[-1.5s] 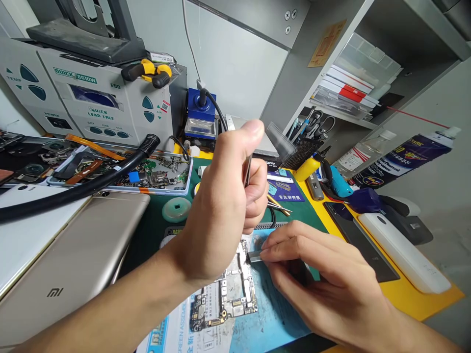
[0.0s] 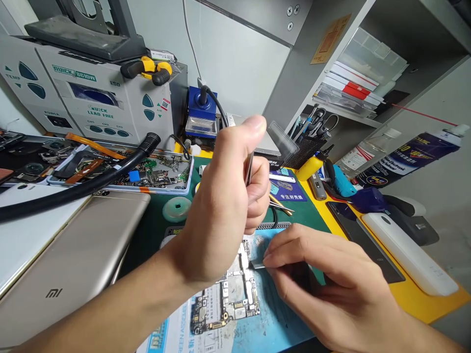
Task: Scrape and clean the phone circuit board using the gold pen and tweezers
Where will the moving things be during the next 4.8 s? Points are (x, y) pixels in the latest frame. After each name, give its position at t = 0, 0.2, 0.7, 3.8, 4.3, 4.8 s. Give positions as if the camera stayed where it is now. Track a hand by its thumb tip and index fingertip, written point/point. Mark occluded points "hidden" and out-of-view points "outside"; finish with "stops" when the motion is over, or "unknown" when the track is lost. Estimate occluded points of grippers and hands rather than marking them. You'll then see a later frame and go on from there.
small flat metal blade: (258, 265) (258, 269) (259, 270) hidden hidden (302, 229)
left hand: (259, 117)/(240, 193) (260, 117)/(238, 190) (262, 115)/(239, 194) (267, 172)/(271, 175) (293, 167)/(285, 167) unknown

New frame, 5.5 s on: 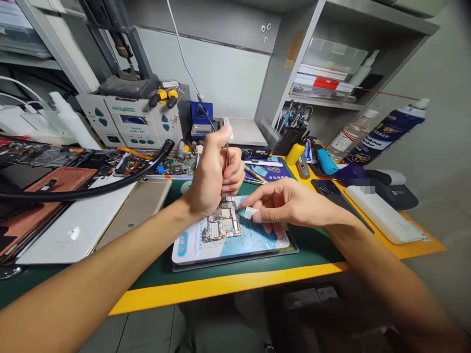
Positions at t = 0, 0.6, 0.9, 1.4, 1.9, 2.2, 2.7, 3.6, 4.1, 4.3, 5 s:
small flat metal blade: (251, 213) (247, 220) (245, 223) (249, 222) (246, 221) (246, 221) (246, 222) (244, 221) (243, 222) stops
left hand: (221, 123)/(225, 173) (231, 124)/(225, 175) (230, 123)/(223, 174) (231, 123)/(223, 172) (232, 125)/(223, 168) (229, 122)/(222, 167) (227, 121)/(222, 168) (231, 121)/(226, 164) (229, 118)/(223, 166) (230, 120)/(229, 163) (231, 119)/(234, 157)
right hand: (251, 220)/(241, 211) (246, 222)/(246, 226) (248, 224)/(246, 230) (251, 226)/(252, 230) (245, 220)/(246, 227) (247, 221)/(246, 228) (248, 223)/(246, 229) (248, 227)/(245, 228) (247, 224)/(242, 229) stops

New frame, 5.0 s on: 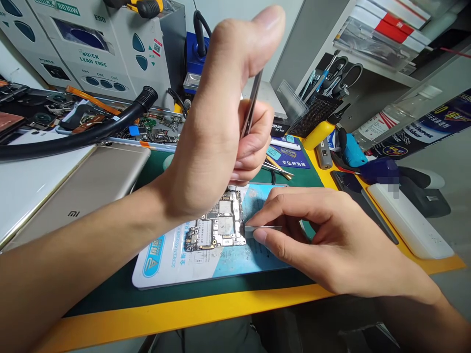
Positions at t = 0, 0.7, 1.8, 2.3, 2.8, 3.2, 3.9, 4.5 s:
left hand: (273, 6)/(265, 110) (270, 17)/(263, 121) outside/(236, 134) unknown
right hand: (261, 235)/(249, 240) (260, 234)/(248, 244) (253, 232)/(241, 237) (249, 232)/(243, 240) (250, 231)/(245, 239) (251, 232)/(246, 243) (252, 231)/(248, 242) (258, 233)/(260, 248)

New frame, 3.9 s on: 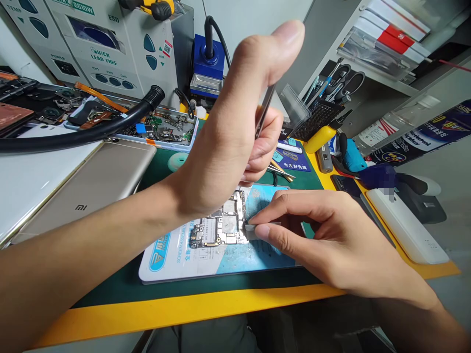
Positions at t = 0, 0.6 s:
left hand: (299, 21)/(273, 147) outside/(266, 148)
right hand: (256, 230)/(251, 241) (262, 232)/(264, 247)

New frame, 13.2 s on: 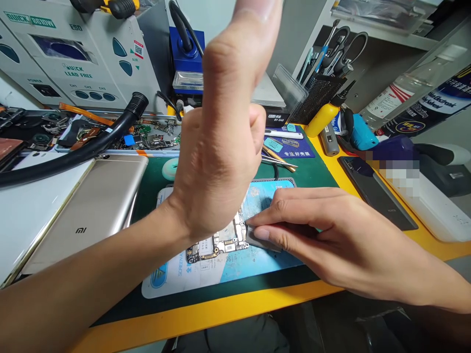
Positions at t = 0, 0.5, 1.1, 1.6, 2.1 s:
small flat metal blade: (259, 240) (261, 241) (263, 209) (271, 203) (264, 197)
right hand: (257, 234)/(253, 245) (260, 230)/(262, 248) (266, 204)/(262, 210) (272, 196)/(268, 199) (274, 197)/(272, 188)

